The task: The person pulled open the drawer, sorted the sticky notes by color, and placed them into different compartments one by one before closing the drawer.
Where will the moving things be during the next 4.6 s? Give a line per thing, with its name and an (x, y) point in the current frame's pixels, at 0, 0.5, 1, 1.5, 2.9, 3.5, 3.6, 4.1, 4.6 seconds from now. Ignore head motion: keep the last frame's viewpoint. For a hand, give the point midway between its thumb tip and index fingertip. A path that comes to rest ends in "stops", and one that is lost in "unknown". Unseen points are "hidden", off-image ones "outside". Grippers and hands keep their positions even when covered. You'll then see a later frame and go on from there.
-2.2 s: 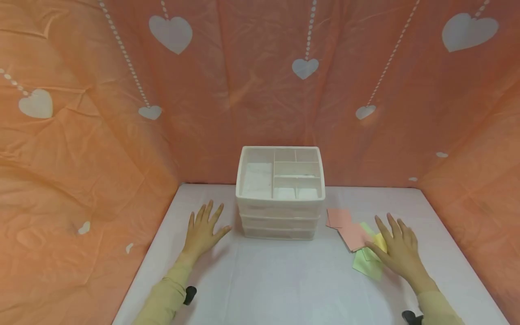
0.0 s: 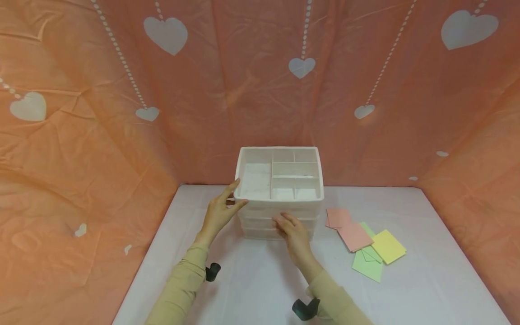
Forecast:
clear plastic drawer: (278, 212) (279, 212) (278, 214) (277, 219) (277, 232) stops
right hand: (276, 216) (276, 215) (277, 218) (278, 227) (278, 251) (275, 259) (276, 258) (300, 243) (340, 225)

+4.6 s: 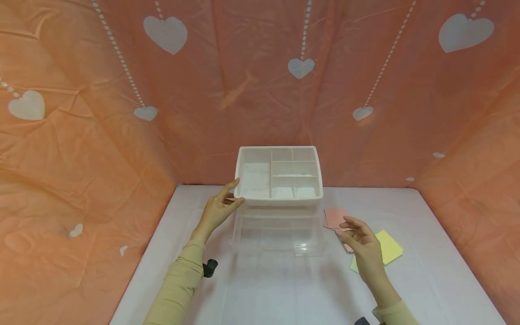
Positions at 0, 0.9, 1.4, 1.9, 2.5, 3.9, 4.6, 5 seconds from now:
pink sticky note: (347, 238) (347, 238) (352, 237) (352, 238) (352, 238) (358, 229) (354, 218) (340, 212)
right hand: (338, 226) (363, 236) (358, 242) (359, 244) (364, 242) (372, 227) (369, 215) (358, 210)

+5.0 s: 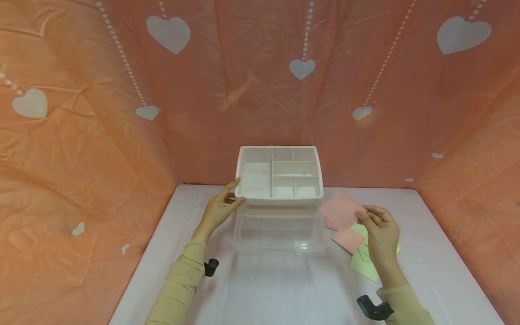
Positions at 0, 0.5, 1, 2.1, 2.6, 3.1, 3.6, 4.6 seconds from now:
pink sticky note: (342, 209) (319, 203) (293, 203) (257, 225) (255, 231) stops
right hand: (359, 209) (335, 204) (308, 203) (268, 214) (262, 221) (261, 221) (261, 221) (297, 210)

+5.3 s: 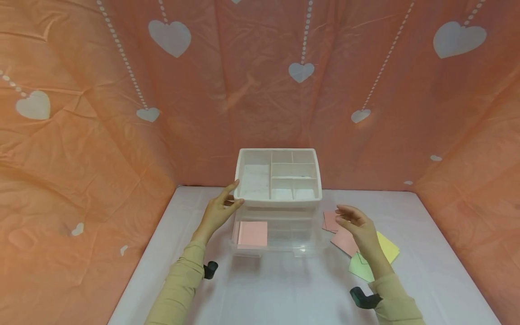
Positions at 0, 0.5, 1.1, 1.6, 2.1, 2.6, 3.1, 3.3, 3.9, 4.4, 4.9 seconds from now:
pink sticky note: (344, 241) (344, 241) (344, 241) (346, 240) (347, 240) (350, 239) (354, 237) (356, 234) (357, 225) (343, 214) (319, 210)
right hand: (333, 213) (343, 222) (355, 235) (354, 242) (354, 244) (359, 240) (367, 239) (369, 237) (371, 226) (359, 214) (334, 209)

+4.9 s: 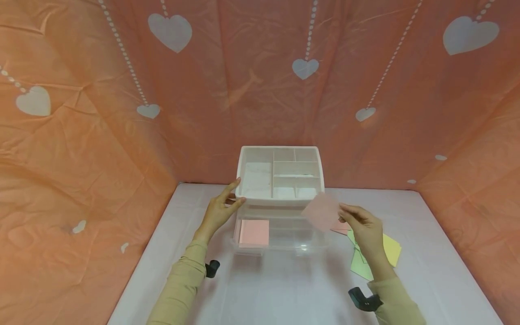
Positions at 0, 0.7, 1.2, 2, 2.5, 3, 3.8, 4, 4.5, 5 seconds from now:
pink sticky note: (323, 211) (291, 224) (287, 231) stops
right hand: (337, 210) (303, 215) (294, 222) (291, 221) (291, 221) (290, 221) (308, 210) (317, 205) (333, 204) (340, 213)

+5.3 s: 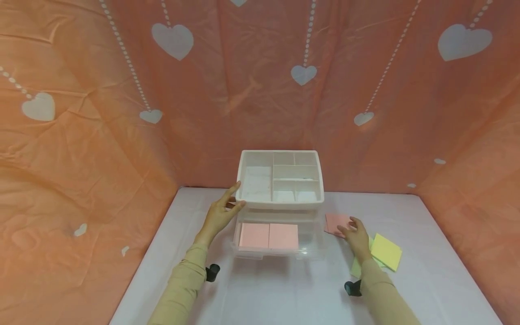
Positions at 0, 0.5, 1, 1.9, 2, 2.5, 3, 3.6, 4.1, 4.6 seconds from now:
pink sticky note: (337, 223) (338, 223) (338, 223) (335, 222) (334, 221) (339, 218) (350, 208) (344, 202) (333, 200) (312, 209)
right hand: (342, 222) (349, 228) (349, 229) (344, 226) (344, 226) (349, 224) (362, 215) (359, 207) (352, 203) (331, 203)

